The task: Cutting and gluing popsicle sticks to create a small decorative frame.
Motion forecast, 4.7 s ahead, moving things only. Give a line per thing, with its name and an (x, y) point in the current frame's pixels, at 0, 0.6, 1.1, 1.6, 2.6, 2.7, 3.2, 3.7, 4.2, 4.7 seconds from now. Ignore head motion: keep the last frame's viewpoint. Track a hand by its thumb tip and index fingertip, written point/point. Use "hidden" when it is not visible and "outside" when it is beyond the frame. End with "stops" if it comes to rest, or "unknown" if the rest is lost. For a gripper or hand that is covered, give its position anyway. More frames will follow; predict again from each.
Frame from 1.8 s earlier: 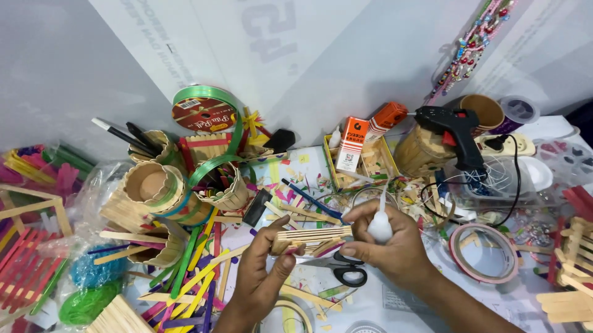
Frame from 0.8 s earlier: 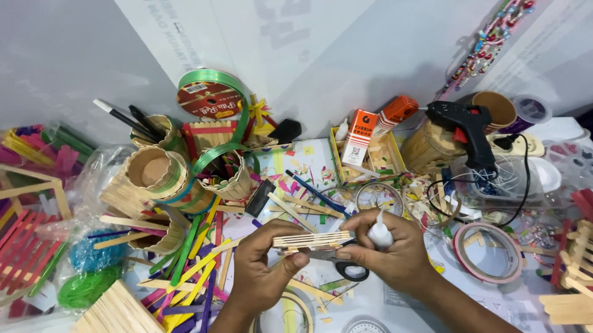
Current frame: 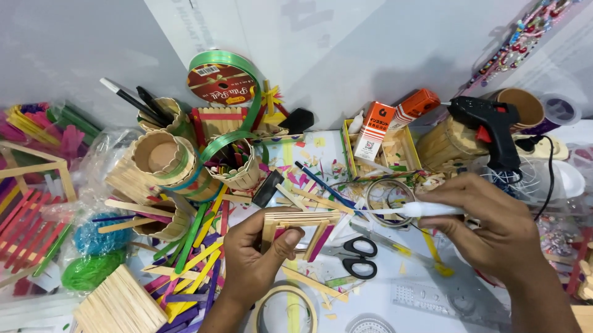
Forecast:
rectangular popsicle stick frame: (300, 232) (302, 234) (302, 235) (301, 234) (322, 241) (324, 242) (326, 243) (327, 249) stops
small white glue bottle: (426, 210) (420, 216) (419, 215) (419, 214) (393, 230) (391, 232) (398, 248) (400, 255) stops
left hand: (296, 232)/(299, 224) (298, 234)/(300, 223) (297, 234)/(301, 223) (297, 234)/(299, 223) (315, 250)/(317, 227) (318, 251)/(319, 229) (314, 253)/(322, 232) (312, 260)/(323, 239) (312, 263)/(324, 243) (315, 266)/(324, 240)
right hand: (421, 220)/(421, 196) (417, 226)/(415, 201) (416, 225)/(413, 200) (417, 225)/(413, 198) (348, 254)/(363, 226) (345, 251)/(361, 229) (349, 259)/(365, 238) (349, 266)/(364, 246) (349, 270)/(366, 248) (351, 266)/(369, 242)

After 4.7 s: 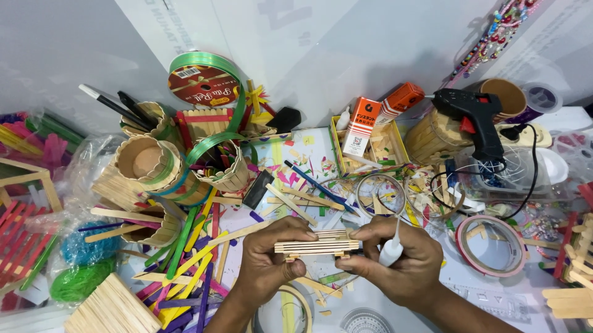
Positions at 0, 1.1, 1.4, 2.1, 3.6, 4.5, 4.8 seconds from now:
rectangular popsicle stick frame: (317, 247) (303, 226) (287, 227) (263, 231) (264, 245) (270, 246) (270, 246)
small white glue bottle: (391, 250) (406, 189) (386, 156) (349, 165) stops
left hand: (305, 263)/(314, 237) (299, 251)/(293, 218) (281, 232)/(286, 216) (243, 199)/(257, 214) (252, 221)/(256, 183) (259, 222)/(265, 185) (261, 222)/(265, 186)
right hand: (341, 262)/(358, 237) (408, 171)/(385, 174) (378, 160)/(375, 138) (385, 183)/(390, 170) (357, 283)/(335, 246) stops

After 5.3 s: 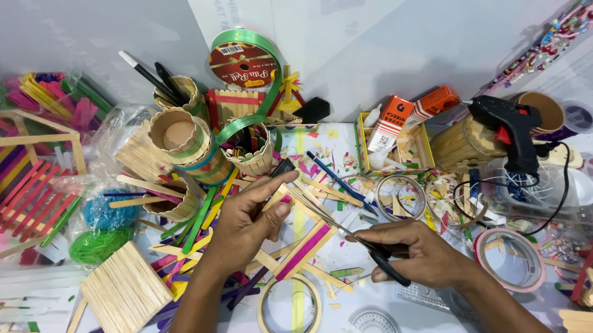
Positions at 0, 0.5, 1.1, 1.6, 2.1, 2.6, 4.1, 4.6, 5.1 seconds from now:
rectangular popsicle stick frame: (295, 231) (296, 231) (284, 213) (286, 215) (312, 220) (327, 196) (348, 210) (348, 209) (359, 198)
black-handled scissors: (359, 240) (357, 236) (363, 235) (357, 258) (366, 265) stops
left hand: (289, 205)/(296, 173) (289, 207)/(294, 173) (264, 185)/(265, 155) (254, 178)/(260, 151) (285, 197)/(276, 156) (336, 231)/(331, 208) (322, 210)/(323, 226) (320, 206)/(319, 230) (330, 219)/(319, 190)
right hand: (373, 278)/(353, 234) (376, 263)/(356, 230) (368, 268)/(359, 227) (372, 270)/(353, 248) (340, 245)/(331, 242) (343, 243)/(339, 223) (377, 209)/(380, 191) (378, 205)/(374, 196) (392, 193)/(389, 190)

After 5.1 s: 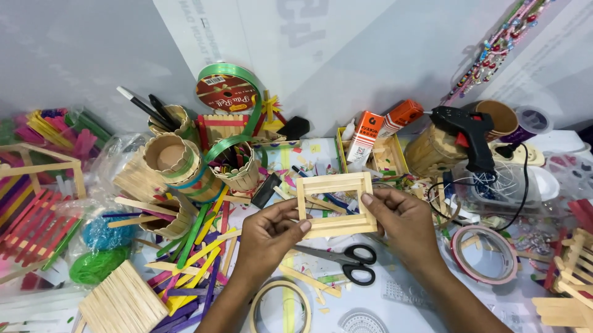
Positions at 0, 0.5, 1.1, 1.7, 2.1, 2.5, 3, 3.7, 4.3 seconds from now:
rectangular popsicle stick frame: (336, 204) (285, 191) (186, 167) (206, 172) (229, 178) (267, 185) (296, 198) (300, 205) (297, 274)
plain wooden popsicle stick: (245, 261) (245, 261) (245, 261) (236, 255) (271, 227) (283, 224) (299, 221) (291, 207) (294, 196)
left hand: (309, 225)/(301, 200) (255, 203)/(256, 185) (148, 205)/(155, 197) (170, 200)/(179, 194) (192, 199)/(190, 179) (240, 207)/(233, 184) (264, 229)/(254, 204) (272, 218)/(264, 196) (279, 209)/(294, 210)
right hand: (365, 198)/(363, 196) (336, 225)/(331, 215) (270, 258)/(274, 260) (272, 261)/(274, 264) (317, 243)/(319, 245) (373, 202)/(372, 193) (369, 219)/(356, 211) (360, 216)/(355, 204) (332, 214)/(327, 208)

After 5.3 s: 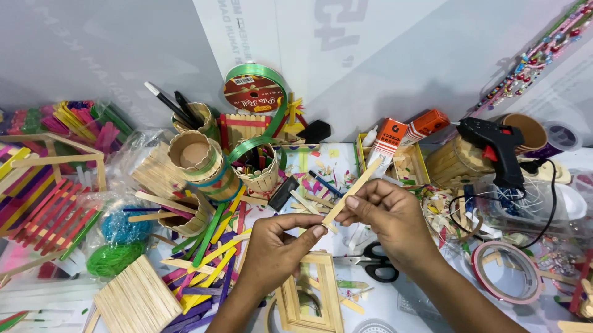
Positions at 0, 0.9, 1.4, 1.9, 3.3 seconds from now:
rectangular popsicle stick frame: (309, 294) (290, 276) (277, 282) (287, 285) (289, 289)
black-handled scissors: (363, 261) (361, 262) (382, 241) (396, 232) (397, 232)
plain wooden popsicle stick: (352, 191) (314, 182) (316, 193) (338, 215) (341, 219)
left hand: (323, 230)/(324, 222) (287, 211)/(293, 209) (286, 217)/(290, 218) (308, 231)/(310, 239) (311, 237)/(315, 240)
right hand: (349, 202)/(351, 204) (386, 275)/(364, 252) (391, 261)/(371, 235) (393, 270)/(383, 220) (390, 266)/(389, 217)

